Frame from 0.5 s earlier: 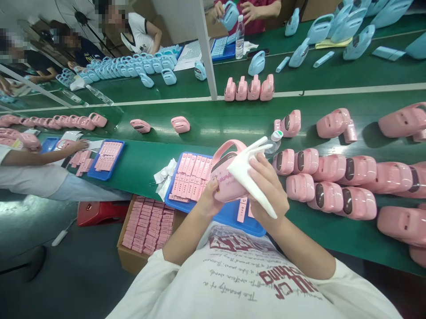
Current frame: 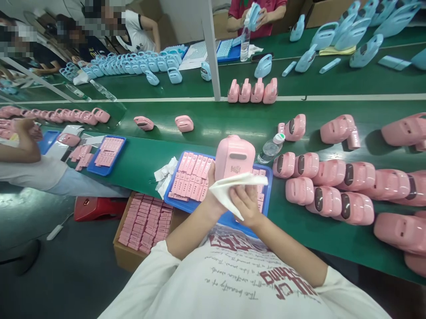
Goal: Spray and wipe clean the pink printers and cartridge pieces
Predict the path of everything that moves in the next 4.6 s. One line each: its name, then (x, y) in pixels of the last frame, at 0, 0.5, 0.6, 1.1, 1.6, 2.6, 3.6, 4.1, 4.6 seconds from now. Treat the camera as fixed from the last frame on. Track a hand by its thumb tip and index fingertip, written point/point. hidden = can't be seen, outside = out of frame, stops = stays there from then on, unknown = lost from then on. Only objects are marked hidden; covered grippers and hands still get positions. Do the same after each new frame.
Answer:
pink printer with handle: (235, 169) (239, 165) (238, 164) (241, 160) (247, 161) (245, 177) (259, 140) (264, 129) (264, 129)
white wiping cloth: (233, 189) (264, 157) (265, 159) (277, 162) (273, 171) (268, 162) (262, 120) (261, 110) (313, 118)
small pink cartridge piece: hidden hidden hidden hidden hidden hidden (233, 182) (235, 151) (249, 132)
right hand: (235, 204)/(233, 192) (264, 161)/(245, 160) (264, 165)/(249, 161) (271, 170)/(264, 148) (267, 168)/(248, 151) (265, 162)/(246, 162) unknown

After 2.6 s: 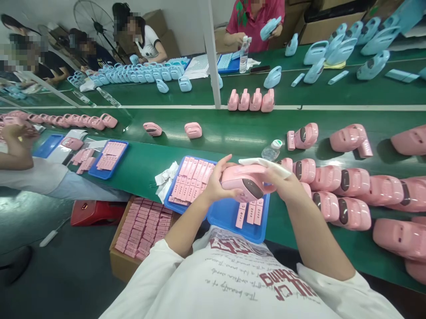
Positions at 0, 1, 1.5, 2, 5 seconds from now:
pink printer with handle: (245, 182) (263, 146) (269, 134) stops
pink printer with handle: (193, 130) (193, 130) (193, 130) (193, 130) (204, 161)
white wiping cloth: (266, 166) (261, 127) (259, 118) (308, 126) (278, 138)
small pink cartridge piece: hidden (232, 185) (233, 154) (246, 136) (261, 134)
left hand: (242, 197)/(231, 155) (237, 190)/(232, 179) (234, 162)/(231, 155) (245, 136)/(241, 133) (204, 178)/(202, 156)

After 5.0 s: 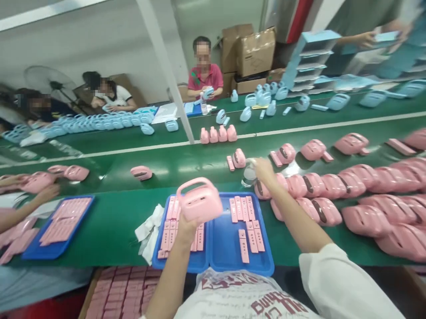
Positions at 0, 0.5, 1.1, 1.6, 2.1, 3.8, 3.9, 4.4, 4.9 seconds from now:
pink printer with handle: (200, 201) (219, 191) (226, 199) (232, 206) (246, 218) (235, 209) (234, 207) (231, 205) (229, 206)
white wiping cloth: (252, 163) (228, 204) (266, 197) (244, 190) (229, 194) (273, 193) (271, 199) (245, 201) (235, 197)
left hand: (203, 219)/(194, 195) (228, 208)/(213, 194) (235, 214)/(217, 194) (239, 223)/(227, 196) (247, 236)/(236, 199) (229, 208)/(220, 194) (229, 206)/(220, 192) (234, 209)/(226, 191) (235, 219)/(210, 195)
right hand: (254, 164)/(248, 162) (226, 216)/(216, 196) (261, 198)/(246, 186) (260, 192)/(237, 178) (240, 193)/(238, 194) (288, 200)/(254, 202) (287, 205)/(253, 201) (239, 213)/(233, 193) (230, 205)/(228, 194)

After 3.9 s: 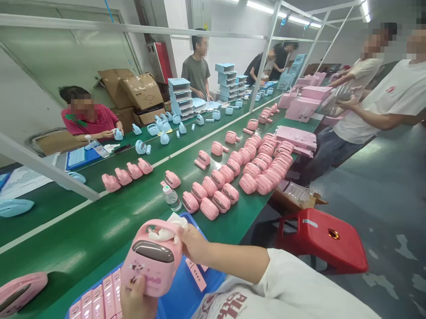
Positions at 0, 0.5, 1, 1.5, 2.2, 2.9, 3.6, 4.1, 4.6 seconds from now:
pink printer with handle: (153, 257) (141, 262) (140, 265) (133, 260) (143, 262) (186, 258) (219, 239) (225, 232) (224, 233)
pink printer with handle: (21, 292) (21, 292) (21, 292) (21, 292) (21, 292) (21, 292) (48, 276) (58, 274) (116, 271)
white wiping cloth: (170, 229) (154, 245) (143, 249) (156, 243) (175, 229) (184, 229) (219, 228) (230, 227) (185, 216)
left hand: (143, 263)/(137, 249) (145, 265)/(137, 247) (152, 273)/(114, 268) (145, 271)/(108, 265) (141, 284)/(125, 260) (189, 269)/(172, 246) (62, 265)/(51, 267) (56, 271)/(59, 271) (127, 254)/(118, 246)
right hand: (177, 229)/(160, 240) (150, 266)/(139, 247) (136, 265)/(137, 250) (151, 258)/(141, 247) (170, 246)/(159, 232) (187, 235)/(181, 235) (214, 227)/(216, 224) (224, 224)/(226, 221) (183, 211)/(186, 225)

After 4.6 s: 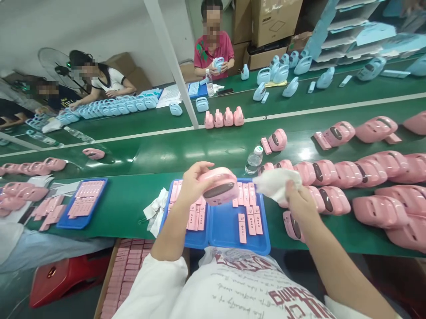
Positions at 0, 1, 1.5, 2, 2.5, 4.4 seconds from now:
pink printer with handle: (218, 185) (293, 253) (258, 219) (209, 197) (193, 201) (184, 220)
white wiping cloth: (276, 183) (276, 192) (248, 201) (276, 162) (246, 151) (290, 154)
clear plastic bottle: (254, 160) (254, 160) (254, 160) (254, 160) (253, 163) (266, 163)
left hand: (219, 177)/(213, 167) (249, 221)/(229, 191) (245, 219)/(221, 194) (200, 207)/(188, 192) (190, 214)/(179, 198) (181, 224)/(183, 212)
right hand: (281, 178)/(268, 191) (270, 209)/(267, 176) (244, 215)/(245, 188) (287, 148)/(278, 160) (252, 153)/(247, 149) (292, 144)/(293, 140)

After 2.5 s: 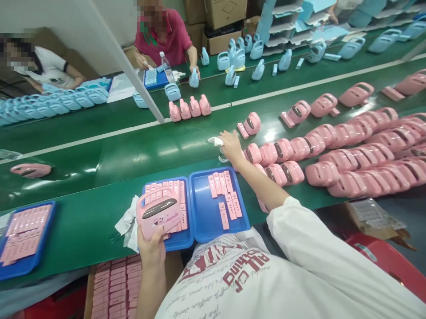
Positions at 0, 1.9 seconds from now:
white wiping cloth: (216, 142) (254, 138)
clear plastic bottle: (224, 152) (235, 151)
left hand: (164, 221)/(149, 206) (155, 236)/(156, 222)
right hand: (222, 143)/(216, 139) (255, 129)/(255, 125)

